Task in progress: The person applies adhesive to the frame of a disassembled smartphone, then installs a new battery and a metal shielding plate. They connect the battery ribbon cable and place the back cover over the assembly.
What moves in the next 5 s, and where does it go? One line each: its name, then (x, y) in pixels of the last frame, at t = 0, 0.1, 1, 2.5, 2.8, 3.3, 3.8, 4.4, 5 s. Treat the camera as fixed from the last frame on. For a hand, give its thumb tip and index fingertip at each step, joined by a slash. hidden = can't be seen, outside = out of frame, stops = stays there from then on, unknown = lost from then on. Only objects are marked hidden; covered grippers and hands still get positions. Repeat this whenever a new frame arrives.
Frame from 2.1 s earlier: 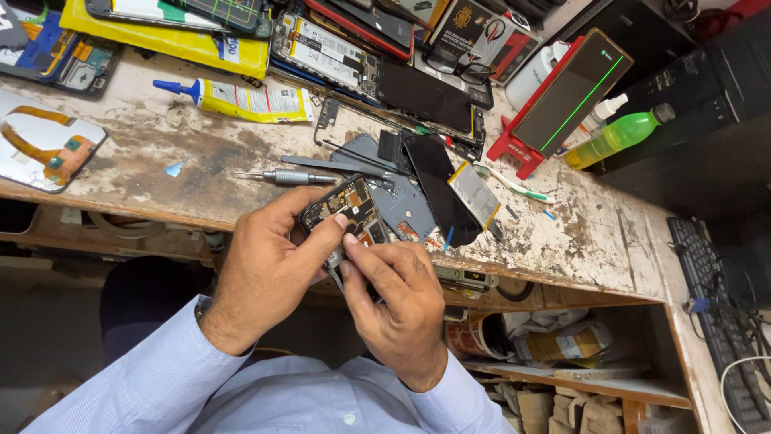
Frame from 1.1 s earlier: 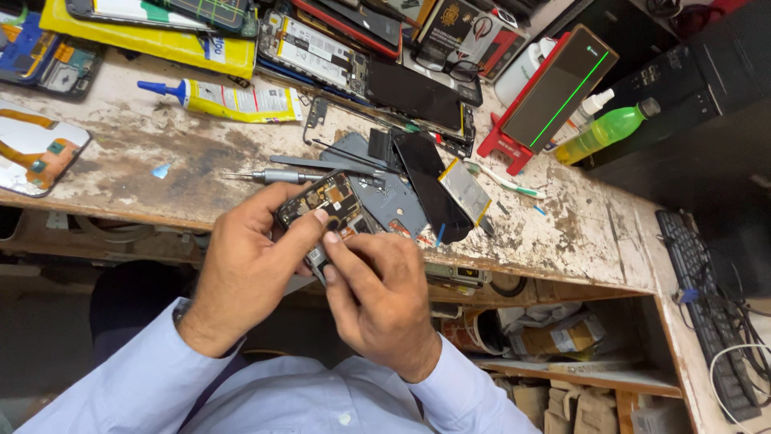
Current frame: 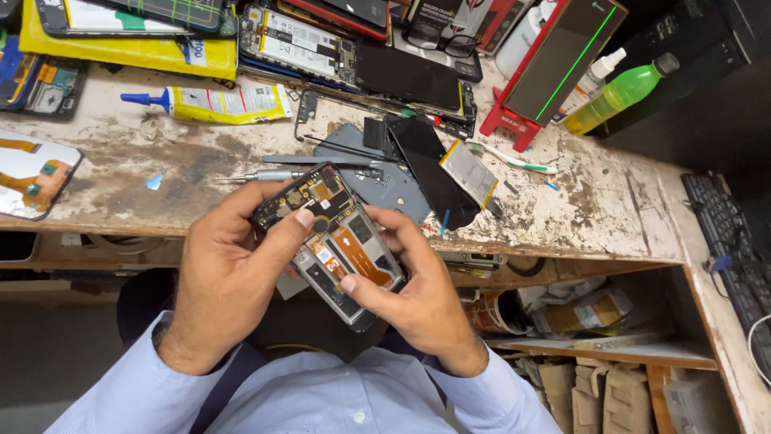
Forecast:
opened smartphone body: (331, 247) (332, 248) (342, 255) (334, 258) (334, 260) (331, 262) (328, 260) (323, 265) (314, 271)
left hand: (305, 217)/(314, 195) (306, 222)/(315, 199) (314, 237)/(318, 214) (315, 230)/(320, 210) (313, 231)/(319, 208) (314, 234)/(316, 216) (311, 251)/(310, 220) (304, 251)/(302, 220) (313, 270)/(296, 211)
right hand: (348, 283)/(365, 215) (343, 281)/(354, 222) (328, 262)/(338, 231) (329, 277)/(333, 230) (325, 265)/(319, 231) (320, 263)/(315, 250) (317, 258)/(313, 245) (314, 268)/(314, 254) (318, 274)/(313, 249)

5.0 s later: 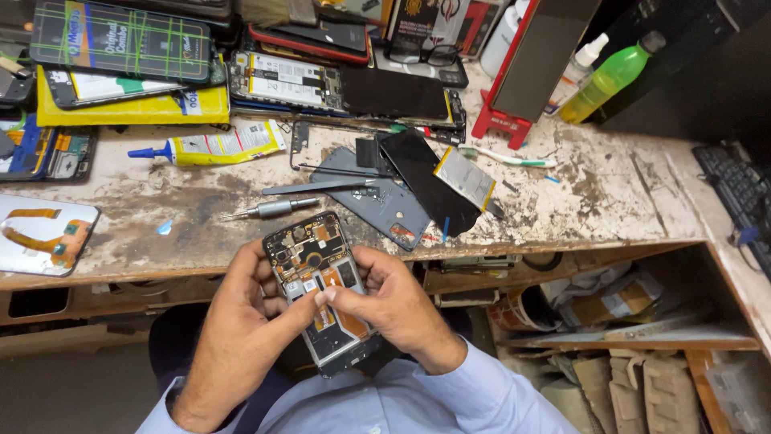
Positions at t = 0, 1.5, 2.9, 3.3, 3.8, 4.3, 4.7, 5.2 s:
left hand: (322, 293)/(302, 238) (305, 273)/(297, 242) (310, 280)/(303, 257) (302, 281)/(302, 260) (318, 277)/(318, 262) (302, 276)/(302, 265) (301, 275)/(301, 262) (310, 280)/(311, 257)
right hand: (328, 295)/(322, 272) (319, 305)/(318, 254) (317, 309)/(322, 257) (312, 313)/(318, 263) (324, 303)/(331, 257) (309, 307)/(315, 263) (306, 308)/(313, 262) (316, 300)/(323, 255)

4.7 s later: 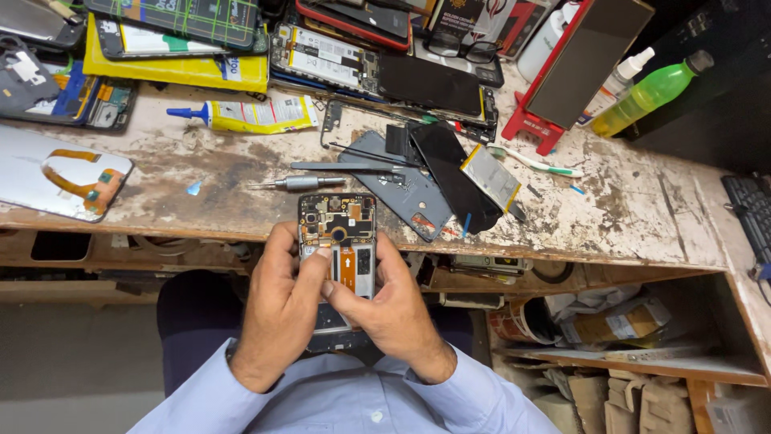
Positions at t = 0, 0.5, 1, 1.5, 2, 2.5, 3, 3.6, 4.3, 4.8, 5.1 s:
opened smartphone body: (337, 272) (346, 267) (328, 266) (339, 265) (344, 263) (343, 267) (328, 261) (334, 259) (331, 246) (336, 241) (345, 239)
silver and yellow phone battery: (490, 177) (490, 177) (490, 177) (490, 177) (490, 177) (490, 177) (490, 177) (496, 161) (454, 254) (380, 269) (371, 269)
left hand: (324, 251)/(325, 239) (332, 258)/(334, 235) (316, 258)/(312, 232) (332, 244)/(332, 225) (331, 242)/(334, 225) (323, 251)/(328, 235) (307, 243)/(308, 224) (312, 243)/(312, 228) (307, 239)/(308, 229) (321, 240)/(320, 228) (322, 238)/(324, 228)
right hand: (326, 284)/(336, 240) (337, 278)/(346, 234) (373, 282)/(375, 238) (360, 236)/(377, 179) (362, 238)/(376, 187) (357, 247)/(369, 191) (500, 183)/(521, 157) (491, 183)/(513, 161) (467, 227)/(459, 198) (397, 252)/(404, 229) (387, 253)/(396, 231)

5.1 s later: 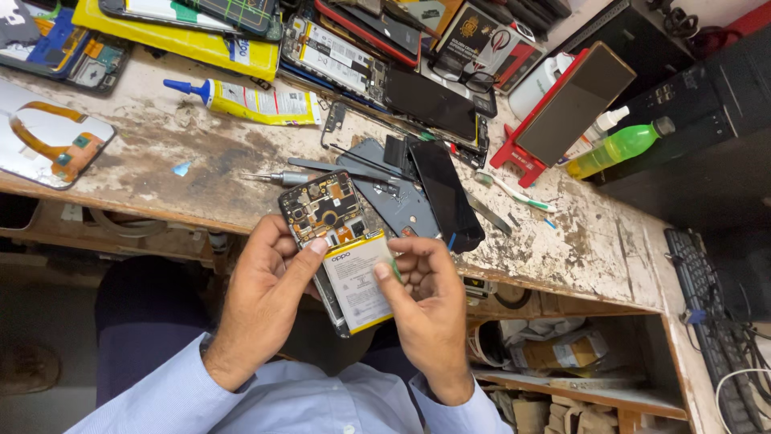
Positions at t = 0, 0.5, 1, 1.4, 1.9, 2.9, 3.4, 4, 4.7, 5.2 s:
opened smartphone body: (340, 250) (348, 255) (346, 264) (346, 266) (342, 273) (347, 288) (341, 289) (345, 294) (335, 288) (334, 286)
silver and yellow phone battery: (363, 283) (356, 275) (351, 284) (351, 285) (344, 291) (346, 309) (341, 308) (341, 312) (333, 308) (333, 307)
left hand: (316, 245)/(319, 234) (339, 269)/(332, 237) (336, 276)/(332, 244) (335, 274)/(332, 243) (332, 280)/(327, 242) (340, 305)/(336, 262) (338, 290)/(337, 253) (341, 295)/(341, 255) (319, 264)/(326, 256) (321, 267)/(328, 254)
right hand: (380, 268)/(392, 246) (371, 262)/(390, 252) (368, 274)/(389, 248) (363, 291)/(377, 243) (355, 295)/(368, 255) (373, 268)/(376, 245) (368, 263)/(369, 224) (369, 257)/(373, 221) (354, 296)/(357, 269) (353, 296)/(356, 270)

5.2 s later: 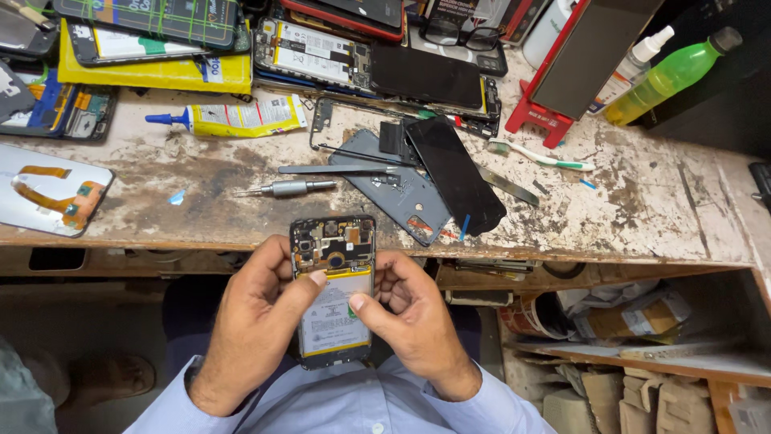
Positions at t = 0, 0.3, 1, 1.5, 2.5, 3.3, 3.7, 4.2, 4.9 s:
opened smartphone body: (334, 292) (332, 292) (335, 285) (301, 238) (295, 164) (285, 177) (288, 178) (287, 160) (284, 160)
silver and yellow phone battery: (335, 312) (334, 314) (335, 303) (307, 259) (306, 188) (287, 198) (290, 197) (297, 184) (294, 182)
black display panel with gold backing: (453, 172) (453, 172) (453, 172) (453, 172) (531, 140) (624, 174) (626, 170) (565, 164) (609, 179)
left hand: (316, 275)/(323, 260) (317, 277)/(325, 255) (326, 296)/(325, 255) (297, 258)/(290, 213) (295, 194)/(280, 147) (278, 204)/(271, 185) (290, 206)/(284, 190) (285, 183)/(271, 138) (281, 183)/(267, 142)
right hand: (355, 299)/(356, 272) (351, 304)/(355, 275) (363, 288)/(364, 261) (426, 227)/(450, 190) (553, 162)/(543, 141) (663, 187)/(605, 163) (639, 189)/(614, 173) (533, 182)/(554, 158) (420, 165)/(420, 109)

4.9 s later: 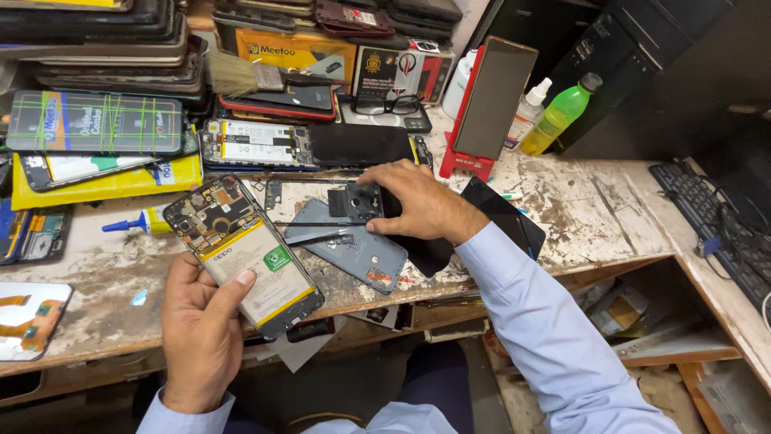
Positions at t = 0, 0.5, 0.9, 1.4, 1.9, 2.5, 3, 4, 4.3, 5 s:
opened smartphone body: (243, 256) (246, 259) (249, 257) (244, 260) (256, 266) (282, 281) (299, 274) (310, 293) (318, 292) (287, 282)
silver and yellow phone battery: (255, 274) (258, 274) (260, 274) (254, 275) (265, 281) (286, 293) (301, 286) (311, 300) (320, 301) (292, 292)
black phone midframe with shield plate: (325, 203) (328, 203) (329, 204) (365, 187) (347, 233) (367, 246) (394, 241) (391, 259) (409, 244) (390, 240)
left hand: (243, 278)/(225, 243) (246, 276)/(228, 243) (249, 277)/(233, 244) (238, 276)/(221, 240) (249, 266)/(242, 239) (277, 279)/(275, 251) (287, 272)/(293, 241) (295, 285)/(305, 261) (294, 278)/(311, 262) (278, 277)/(278, 256)
right hand: (372, 230)/(362, 182) (372, 233)/(352, 180) (370, 231)/(354, 181) (406, 231)/(406, 171) (409, 264)/(387, 205) (455, 264)/(488, 172) (386, 305)/(387, 192) (354, 322)/(377, 200) (397, 297)/(411, 188) (393, 265)/(355, 204)

